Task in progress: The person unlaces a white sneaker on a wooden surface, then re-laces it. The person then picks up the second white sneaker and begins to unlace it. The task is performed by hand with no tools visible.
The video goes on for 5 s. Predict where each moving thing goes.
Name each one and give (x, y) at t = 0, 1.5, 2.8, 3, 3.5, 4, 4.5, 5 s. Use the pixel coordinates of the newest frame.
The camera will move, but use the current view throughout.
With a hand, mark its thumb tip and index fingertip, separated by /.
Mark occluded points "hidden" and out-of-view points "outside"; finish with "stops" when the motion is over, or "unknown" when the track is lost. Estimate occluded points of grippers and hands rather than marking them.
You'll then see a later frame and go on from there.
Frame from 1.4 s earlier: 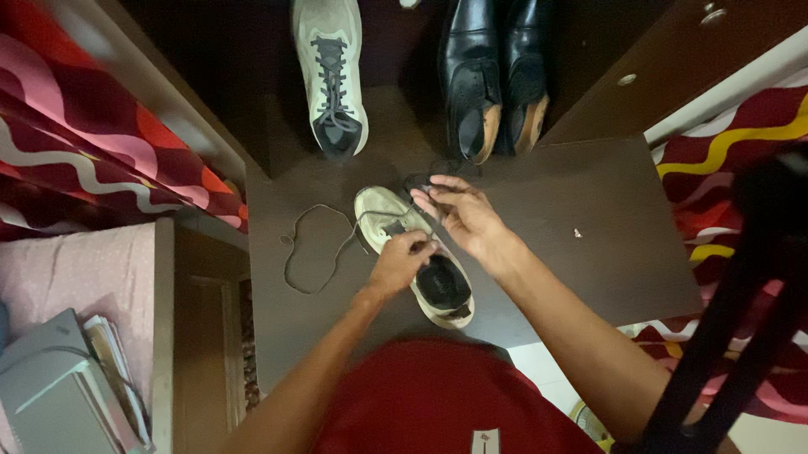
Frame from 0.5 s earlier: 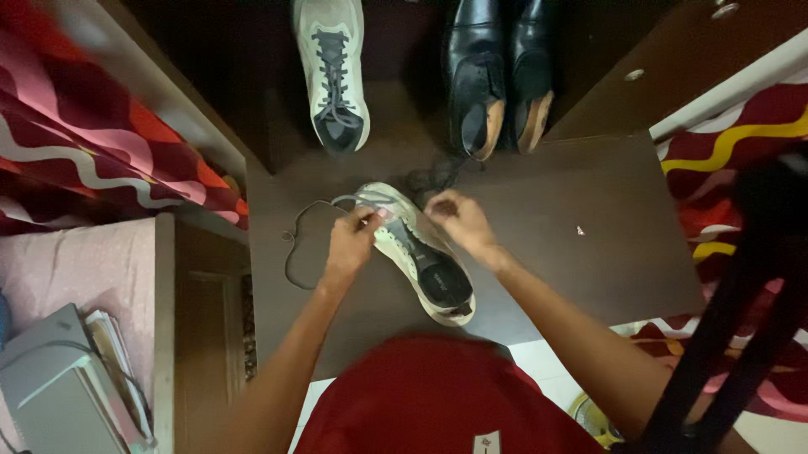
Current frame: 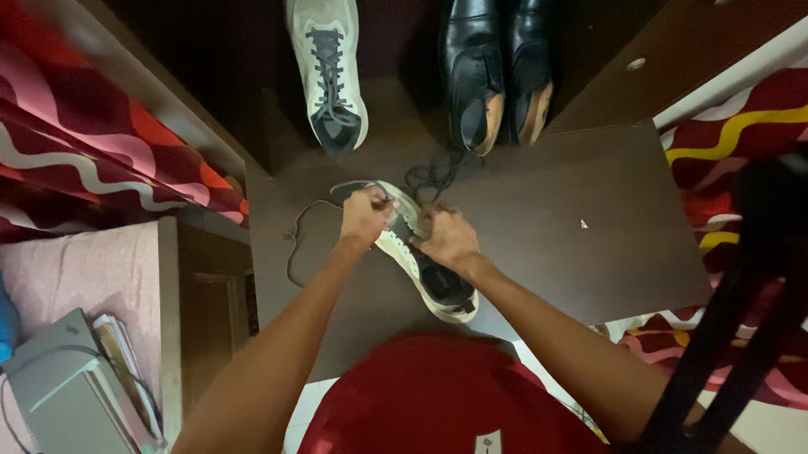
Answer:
grey shoelace: (347, 187) (349, 217) (349, 217) (349, 217) (349, 217) (349, 217) (352, 213) (357, 211)
left hand: (396, 204)/(390, 205) (390, 234)/(386, 229) (389, 231)/(386, 229) (388, 234)/(386, 231) (383, 238)/(379, 228) (385, 238)/(377, 233) (394, 219)/(388, 214) (398, 227)/(398, 219)
right hand: (410, 244)/(421, 216) (427, 280)/(417, 230) (428, 167)/(429, 167) (421, 189)/(426, 194) (431, 253)/(409, 229) (442, 243)/(420, 234) (446, 248)/(423, 225) (443, 254)/(425, 235)

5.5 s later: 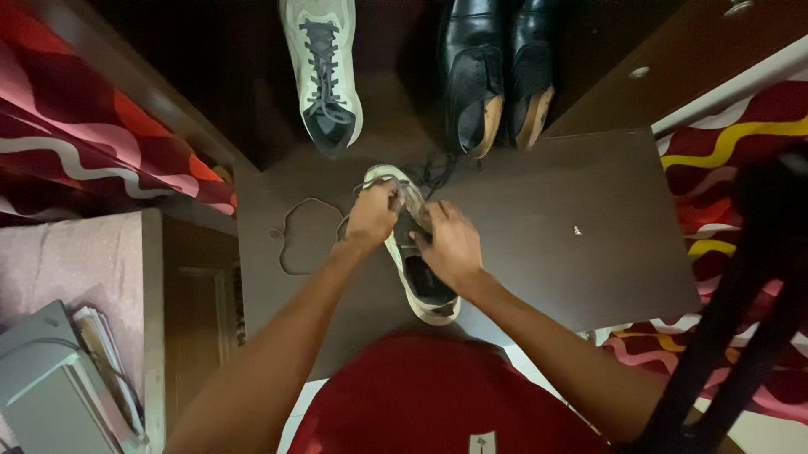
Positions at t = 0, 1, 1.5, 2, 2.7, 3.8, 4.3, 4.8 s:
grey shoelace: (357, 195) (407, 182) (414, 180) (413, 179) (415, 182) (372, 186) stops
left hand: (399, 200)/(397, 196) (407, 198)/(413, 185) (404, 200)/(409, 195) (404, 194)/(415, 185) (410, 204)/(418, 184) (412, 213)/(415, 205) (415, 217)/(417, 210) (417, 212)/(413, 211)
right hand: (415, 236)/(426, 213) (420, 219)/(423, 217) (419, 218)/(424, 214) (420, 215)/(420, 213) (418, 215)/(421, 214) (437, 214)/(433, 205) stops

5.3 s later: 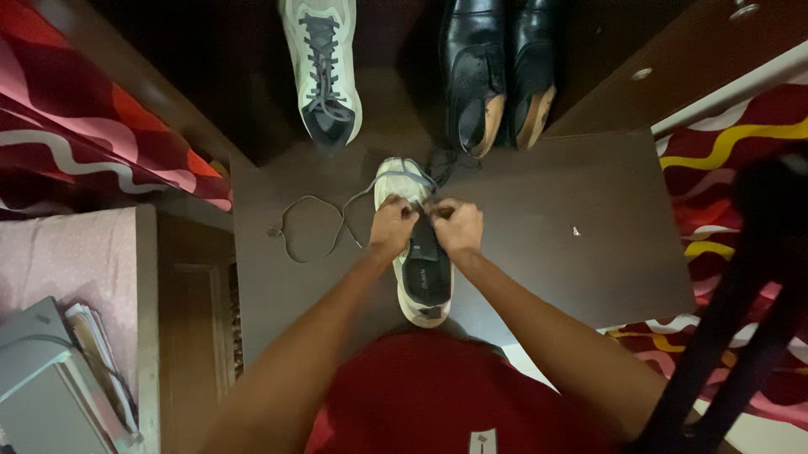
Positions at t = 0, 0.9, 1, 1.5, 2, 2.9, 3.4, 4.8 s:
right hand: (434, 213)/(435, 206) (432, 250)/(441, 236) (433, 249)/(445, 236) (431, 249)/(448, 244) (432, 250)/(448, 247) stops

